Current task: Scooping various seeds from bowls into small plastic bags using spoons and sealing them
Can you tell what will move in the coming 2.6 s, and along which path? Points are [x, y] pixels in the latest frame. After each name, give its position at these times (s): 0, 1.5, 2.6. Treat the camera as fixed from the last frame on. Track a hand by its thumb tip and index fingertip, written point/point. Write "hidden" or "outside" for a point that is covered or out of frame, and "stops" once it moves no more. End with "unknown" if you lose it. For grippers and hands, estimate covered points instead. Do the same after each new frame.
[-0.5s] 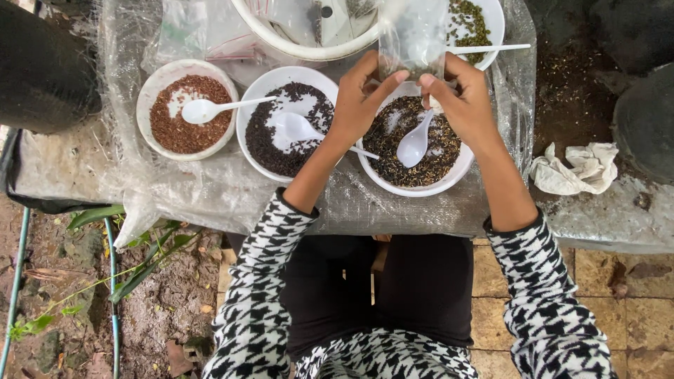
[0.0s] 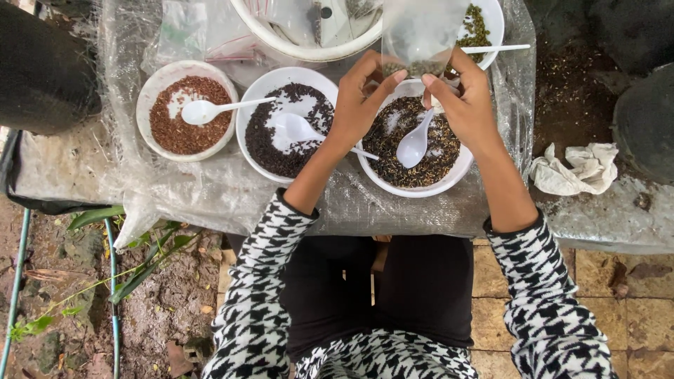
left hand: [402, 73]/[403, 71] [405, 76]/[400, 77] [403, 76]/[391, 82]

